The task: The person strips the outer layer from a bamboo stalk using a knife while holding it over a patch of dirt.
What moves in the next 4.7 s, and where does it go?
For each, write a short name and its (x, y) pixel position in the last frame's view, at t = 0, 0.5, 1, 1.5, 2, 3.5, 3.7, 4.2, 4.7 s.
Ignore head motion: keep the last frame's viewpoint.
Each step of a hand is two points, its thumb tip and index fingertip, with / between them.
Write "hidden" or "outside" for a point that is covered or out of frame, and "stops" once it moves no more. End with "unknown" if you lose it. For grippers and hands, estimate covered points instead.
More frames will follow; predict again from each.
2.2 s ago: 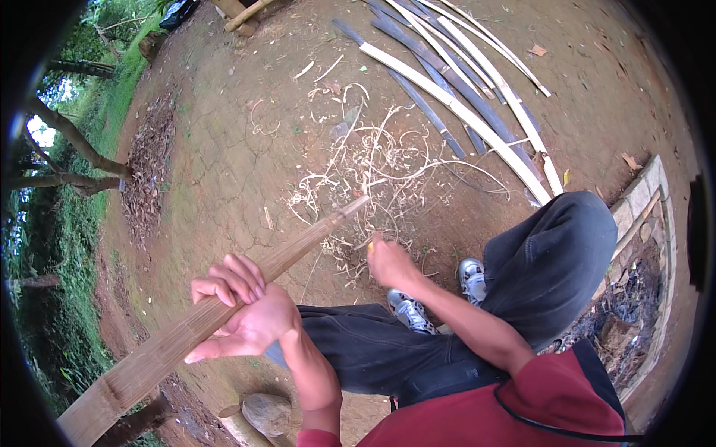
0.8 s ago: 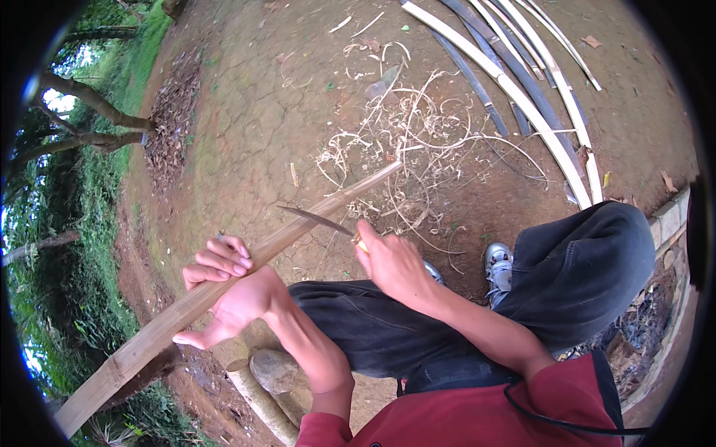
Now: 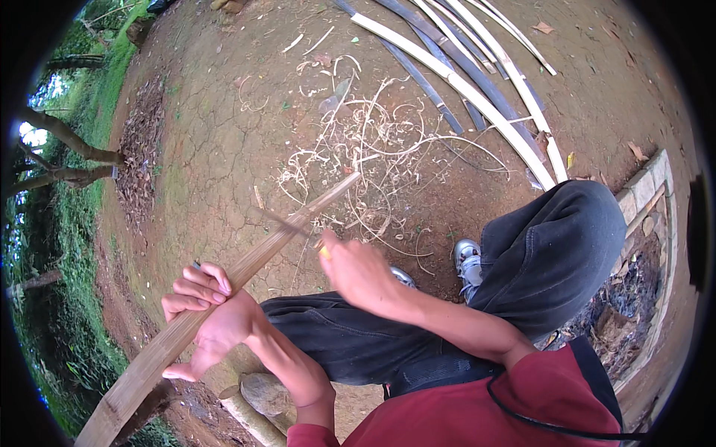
long tan bamboo strip: (229, 285) (235, 275) (242, 269) (240, 257) (243, 263) (223, 275) (231, 272) (240, 267) (231, 259)
knife with yellow handle: (298, 230) (328, 215) (332, 213) (324, 216) (317, 214) (308, 215) (313, 209) (359, 190) (311, 214)
left hand: (171, 383)/(199, 312) (173, 378)/(205, 306) (174, 382)/(210, 308) (165, 378)/(204, 303) (165, 378)/(200, 304) (161, 366)/(193, 302) (166, 374)/(200, 302) (175, 380)/(209, 304) (156, 364)/(195, 295)
right hand: (328, 256)/(334, 244) (355, 238)/(359, 229) (350, 231)/(354, 220) (340, 233)/(346, 222) (339, 239)/(344, 228) (329, 238)/(334, 225) (334, 229)/(340, 218) (362, 218)/(367, 213) (334, 231)/(340, 222)

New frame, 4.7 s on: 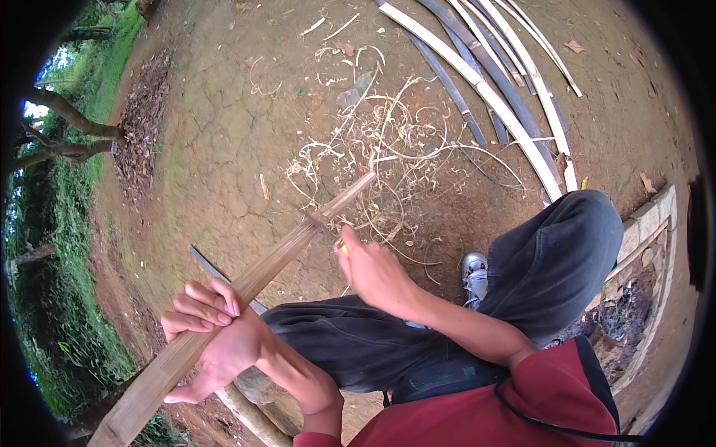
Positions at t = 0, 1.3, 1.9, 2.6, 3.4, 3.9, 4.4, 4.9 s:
long tan bamboo strip: (242, 291) (239, 286) (240, 289) (229, 296) (239, 300) (228, 293) (223, 285) (205, 275)
knife with yellow handle: (321, 226) (309, 225) (320, 221) (327, 226) (342, 213) (338, 212) (342, 206) (320, 202)
left hand: (170, 405)/(204, 333) (162, 399)/(197, 329) (167, 399)/(202, 331) (163, 393)/(199, 330) (173, 400)/(206, 334) (165, 392)/(198, 331) (152, 376)/(186, 317) (138, 366)/(169, 301)
right hand: (346, 247)/(352, 235) (340, 252)/(342, 239) (350, 237)/(354, 229) (346, 238)/(353, 230) (348, 239)/(355, 231) (352, 231)/(359, 222) (349, 224)/(357, 218) (343, 224)/(348, 215)

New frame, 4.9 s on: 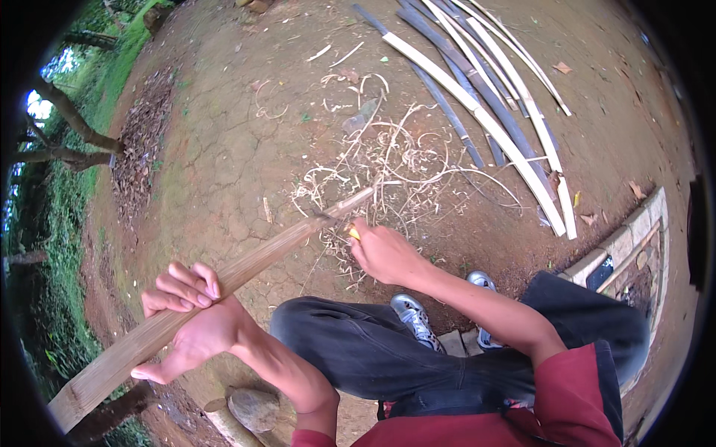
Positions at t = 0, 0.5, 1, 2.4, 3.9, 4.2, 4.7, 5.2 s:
long tan bamboo strip: (226, 282) (260, 273) (258, 276) (249, 272) (243, 279) (239, 276) (245, 283) (248, 276)
knife with yellow handle: (333, 220) (348, 220) (354, 213) (360, 212) (317, 229) (347, 223) (349, 207) (351, 224)
left hand: (143, 377)/(184, 307) (164, 388)/(211, 310) (167, 393)/(212, 316) (146, 391)/(198, 312) (143, 383)/(191, 314) (143, 382)/(190, 312) (146, 387)/(196, 316) (148, 384)/(196, 314)
right hand: (356, 241)/(361, 233) (367, 239)/(365, 232) (374, 233)/(372, 227) (369, 230)/(371, 228) (350, 250)/(353, 244) (361, 236)/(364, 233) (363, 228)/(366, 223) (363, 239)/(368, 237)

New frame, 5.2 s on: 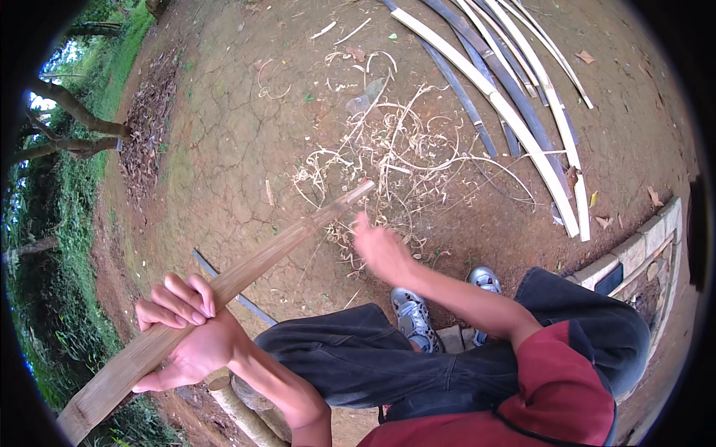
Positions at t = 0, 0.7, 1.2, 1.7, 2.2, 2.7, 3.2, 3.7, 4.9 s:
long tan bamboo strip: (224, 288) (215, 295) (213, 289) (219, 299) (215, 295) (210, 292) (223, 290) (216, 293) (211, 306)
knife with yellow handle: (347, 217) (348, 206) (351, 199) (356, 207) (359, 201) (361, 201) (368, 194) (358, 205) (345, 207)
left hand: (136, 393)/(174, 329) (135, 395)/(174, 334) (133, 384)/(168, 322) (139, 393)/(174, 331) (135, 385)/(172, 327) (131, 379)/(165, 321) (138, 394)/(175, 329) (136, 388)/(175, 327) (141, 392)/(175, 336)
right hand: (359, 233)/(365, 231) (365, 230)/(368, 226) (365, 223)/(368, 218) (366, 226)/(372, 219) (368, 219)/(371, 209) (377, 223)/(380, 214) (376, 216)/(377, 202) (372, 230)/(370, 222) (372, 228)/(365, 217)

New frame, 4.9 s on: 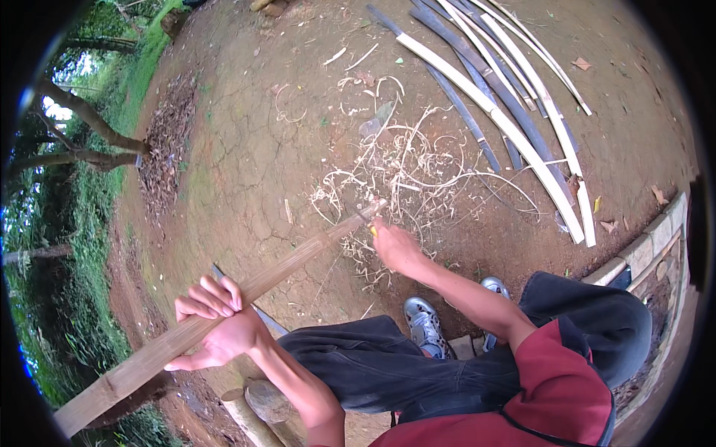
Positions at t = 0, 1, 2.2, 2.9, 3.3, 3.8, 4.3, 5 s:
long tan bamboo strip: (244, 294) (259, 292) (258, 282) (246, 278) (245, 278) (247, 275) (241, 287) (243, 283)
knife with yellow handle: (365, 219) (371, 215) (366, 223) (378, 210) (366, 216) (387, 205) (378, 218) (380, 214)
left hand: (166, 368)/(208, 319) (177, 381)/(218, 325) (172, 378)/(216, 317) (157, 359)/(199, 306) (156, 356)/(198, 304) (158, 357)/(202, 301) (162, 361)/(204, 308) (159, 359)/(202, 307)
right hand: (390, 238)/(383, 229) (389, 241)/(383, 235) (388, 239)/(386, 231) (391, 231)/(391, 224) (392, 231)/(390, 227) (402, 221)/(402, 216) (395, 228)/(398, 225) (389, 229)/(395, 225)

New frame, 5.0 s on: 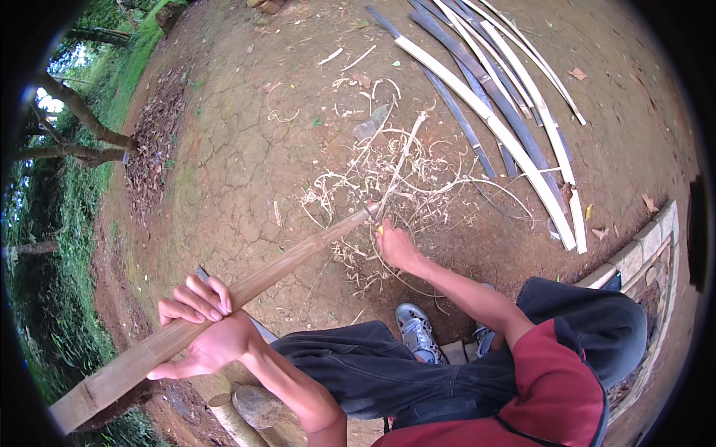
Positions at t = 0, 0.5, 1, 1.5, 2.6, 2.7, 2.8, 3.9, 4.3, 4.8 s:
long tan bamboo strip: (238, 294) (227, 286) (223, 307) (242, 316) (254, 320) (258, 317) (263, 323) (248, 313) (264, 320) (259, 321)
knife with yellow handle: (374, 219) (384, 213) (336, 247) (325, 252) (321, 250) (326, 248) (366, 232) (330, 243) (361, 231) (363, 234)
left hand: (151, 377)/(195, 321) (135, 351)/(187, 316) (143, 376)/(188, 335) (158, 403)/(202, 350) (173, 415)/(214, 357) (175, 414)/(218, 355) (178, 426)/(222, 363) (164, 409)/(204, 354) (182, 432)/(222, 365) (180, 427)/(223, 360)
right hand: (383, 234)/(389, 230) (386, 227)/(391, 214) (348, 267)/(352, 258) (350, 277)/(353, 263) (358, 271)/(360, 258) (361, 269)/(364, 256) (381, 251)/(382, 241) (359, 267)/(364, 259) (377, 252)/(381, 246) (376, 244)/(381, 237)

